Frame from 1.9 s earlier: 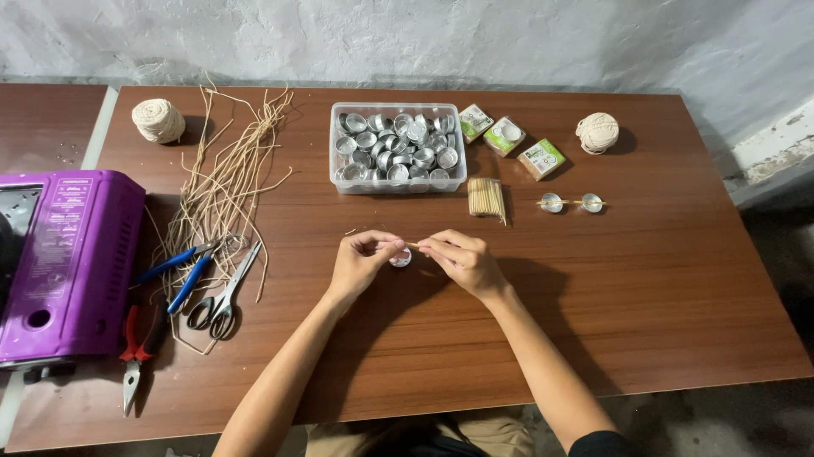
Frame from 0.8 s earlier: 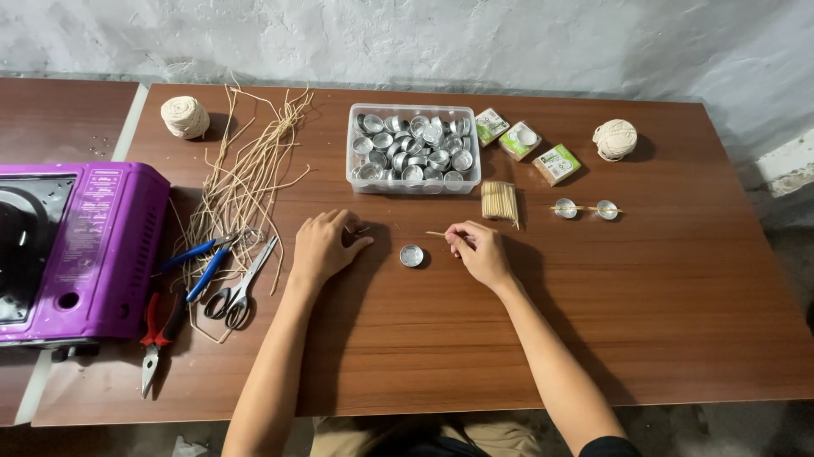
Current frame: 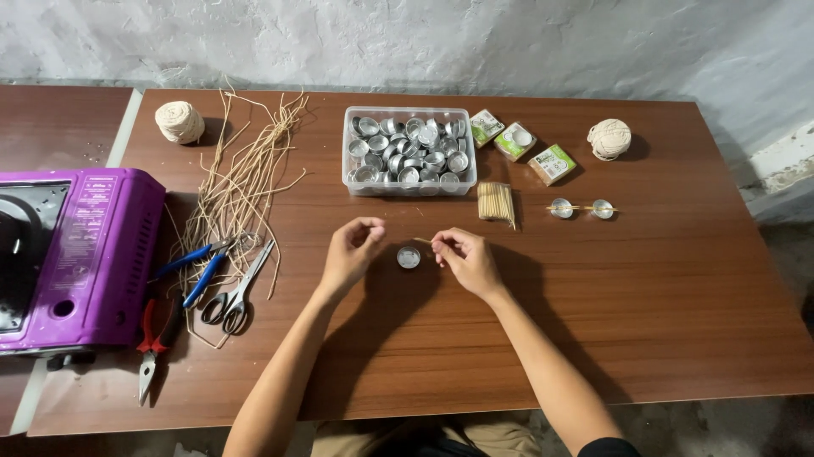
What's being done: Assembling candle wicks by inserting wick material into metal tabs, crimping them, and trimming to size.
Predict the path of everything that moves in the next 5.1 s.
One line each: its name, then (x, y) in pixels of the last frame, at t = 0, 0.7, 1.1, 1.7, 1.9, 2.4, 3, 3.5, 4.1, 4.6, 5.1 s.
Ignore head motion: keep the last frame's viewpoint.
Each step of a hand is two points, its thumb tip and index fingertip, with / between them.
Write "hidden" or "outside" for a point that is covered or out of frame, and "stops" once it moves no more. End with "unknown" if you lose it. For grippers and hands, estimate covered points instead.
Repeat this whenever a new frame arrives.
thin piece of wire: (384, 221) (417, 244) (417, 250) hidden hidden hidden (402, 283) (410, 261) (419, 234) (419, 235) (419, 250)
left hand: (383, 229)/(383, 224) (416, 251)/(415, 239) (414, 249)/(415, 243) (408, 237)/(415, 243) (409, 240)/(414, 243) (409, 250)/(415, 246) (405, 248)/(410, 254) (412, 242)/(411, 239) (409, 241)/(412, 243) (408, 252)/(407, 251) (411, 255)/(413, 253)

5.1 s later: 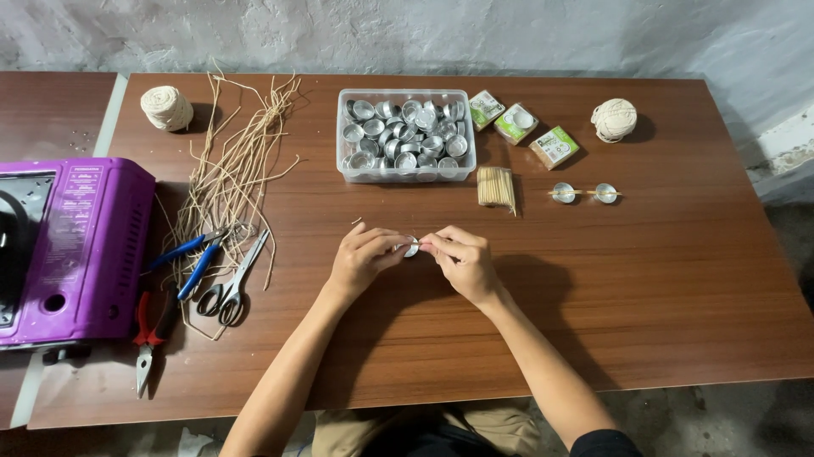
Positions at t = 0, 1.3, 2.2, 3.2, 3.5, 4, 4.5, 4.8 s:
pair of wooden toothpicks: (422, 242) (422, 241) (438, 247) (440, 253) (438, 257) (441, 269) (436, 248) (428, 240)
left hand: (408, 245)/(409, 243) (411, 238)/(403, 224) (418, 242)/(401, 238) (418, 246)/(394, 245) (423, 253)/(395, 246) (424, 264)/(407, 250) (416, 245)/(401, 243) (412, 234)/(386, 240)
right hand: (423, 242)/(418, 239) (425, 243)/(416, 239) (418, 250)/(420, 242) (419, 261)/(426, 221) (424, 259)/(433, 218) (429, 256)/(429, 223) (430, 249)/(437, 210) (421, 243)/(429, 222)

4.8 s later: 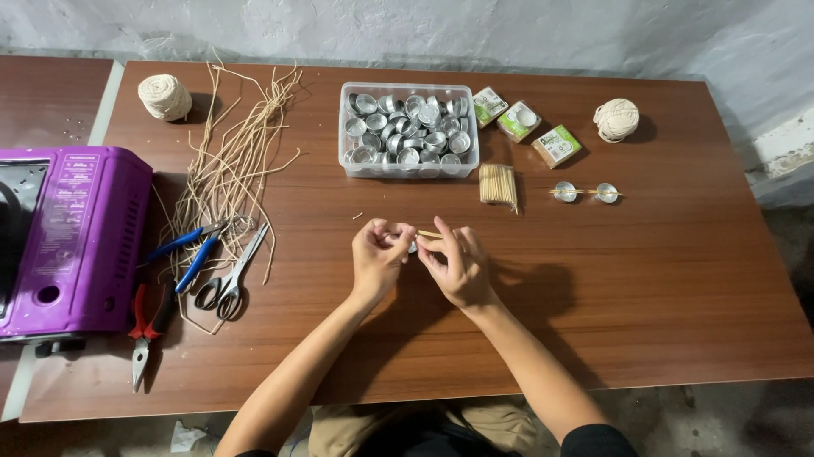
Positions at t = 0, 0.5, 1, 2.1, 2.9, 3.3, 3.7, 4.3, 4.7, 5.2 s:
pair of wooden toothpicks: (431, 235) (439, 239) (436, 255) (438, 250) (437, 234) (444, 245) (442, 263) (438, 237) (440, 236) (428, 246)
left hand: (414, 228)/(388, 234) (417, 232)/(393, 248) (429, 248)/(404, 253) (420, 244)/(384, 245) (412, 230)/(382, 243) (421, 235)/(386, 245) (426, 255)/(398, 256) (414, 231)/(384, 244) (421, 235)/(390, 248) (420, 239)/(390, 237)
right hand: (424, 238)/(434, 216) (422, 240)/(448, 206) (432, 246)/(434, 227) (431, 238)/(461, 223) (427, 242)/(436, 258) (434, 247)/(466, 237) (434, 251)/(469, 246) (426, 247)/(445, 237) (424, 243)/(422, 236) (430, 243)/(431, 242)

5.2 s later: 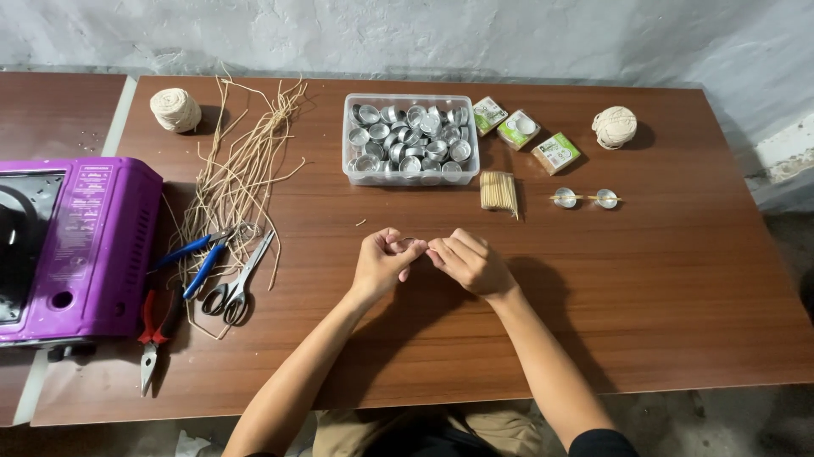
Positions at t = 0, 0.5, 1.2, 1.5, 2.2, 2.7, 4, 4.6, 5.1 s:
pair of wooden toothpicks: (430, 250) (428, 252) (432, 251) (427, 245) (427, 244) (422, 236) (396, 211) (415, 234) (425, 227)
left hand: (422, 244)/(392, 243) (418, 247)/(392, 244) (427, 252)/(424, 240) (417, 247)/(413, 238) (420, 244)/(412, 238) (409, 235)/(406, 223) (381, 220)/(379, 215) (392, 239)/(398, 239) (359, 228)/(349, 217)
right hand: (431, 247)/(433, 246) (430, 251)/(430, 247) (432, 253)/(431, 251) (427, 246)/(426, 244) (426, 248)/(426, 248) (428, 240)/(425, 236) (429, 242)/(432, 221) (432, 235)/(430, 230) (434, 231)/(434, 226)

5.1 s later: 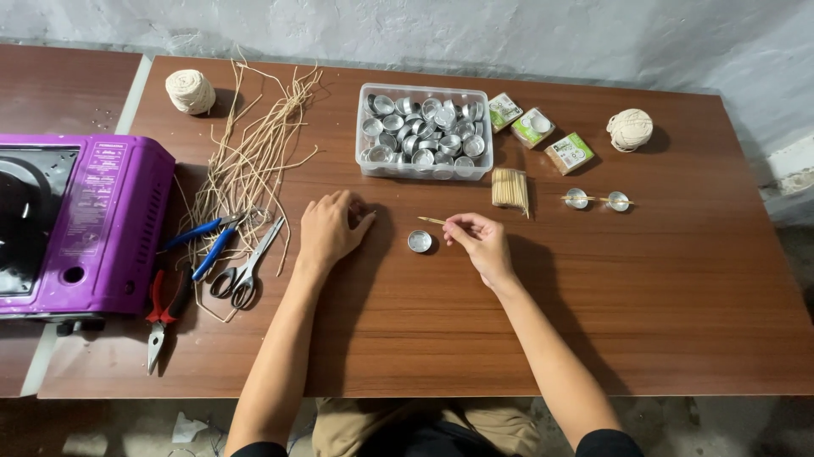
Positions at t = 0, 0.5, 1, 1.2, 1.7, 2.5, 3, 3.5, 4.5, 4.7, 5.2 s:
pair of wooden toothpicks: (436, 221) (431, 222) (429, 231) (406, 210) (394, 200) (427, 230) (427, 231) (431, 237) (439, 241) stops
short piece of wick: (372, 211) (372, 211) (372, 211) (372, 211) (397, 221) (438, 236) (436, 235) (436, 238) hidden hidden (433, 244)
left hand: (370, 219)/(360, 207) (415, 222)/(413, 224) (427, 231)/(413, 208) (400, 207)/(396, 198) (383, 199)/(380, 191) (415, 223)/(417, 221) (418, 225)/(418, 221) (423, 229)/(424, 225) (437, 238)/(433, 229) stops
right hand: (445, 225)/(445, 220) (441, 228)/(441, 224) (427, 240)/(430, 225) (430, 247)/(431, 240) (414, 275)/(419, 276) (442, 242)/(442, 227) (440, 240)/(440, 228) (446, 239)/(447, 227) (445, 246)/(450, 221) (446, 243)/(450, 219) (441, 240)/(448, 219)

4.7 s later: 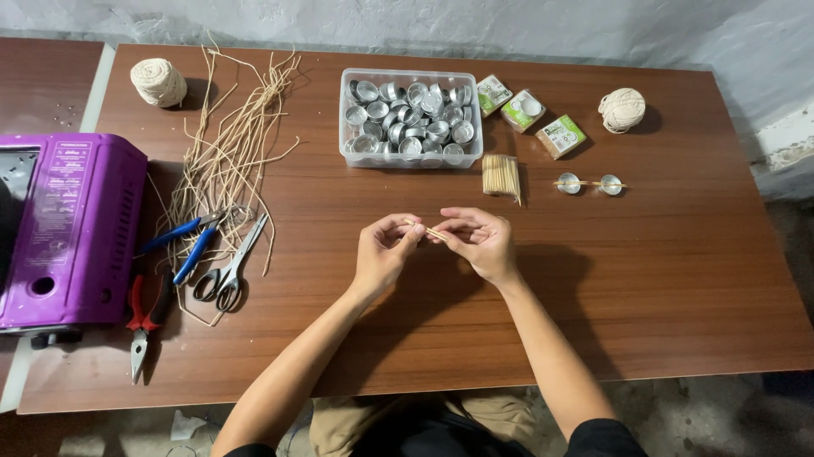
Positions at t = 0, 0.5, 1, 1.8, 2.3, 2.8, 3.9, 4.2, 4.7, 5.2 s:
left hand: (425, 228)/(422, 220) (422, 228)/(420, 220) (424, 226)/(421, 218) (422, 225)/(424, 221) (424, 225)/(424, 219) (427, 228)/(423, 218) (432, 237)/(423, 223) (432, 235)/(427, 225) (415, 232)/(416, 224) (400, 228)/(397, 207)
right hand: (438, 237)/(440, 211) (432, 233)/(439, 210) (430, 227)/(431, 223) (436, 233)/(434, 233) (439, 227)/(437, 227) (439, 223)/(436, 225) (435, 229)/(431, 231) (433, 230)/(431, 232) (435, 226)/(430, 227) (424, 227)/(420, 227)

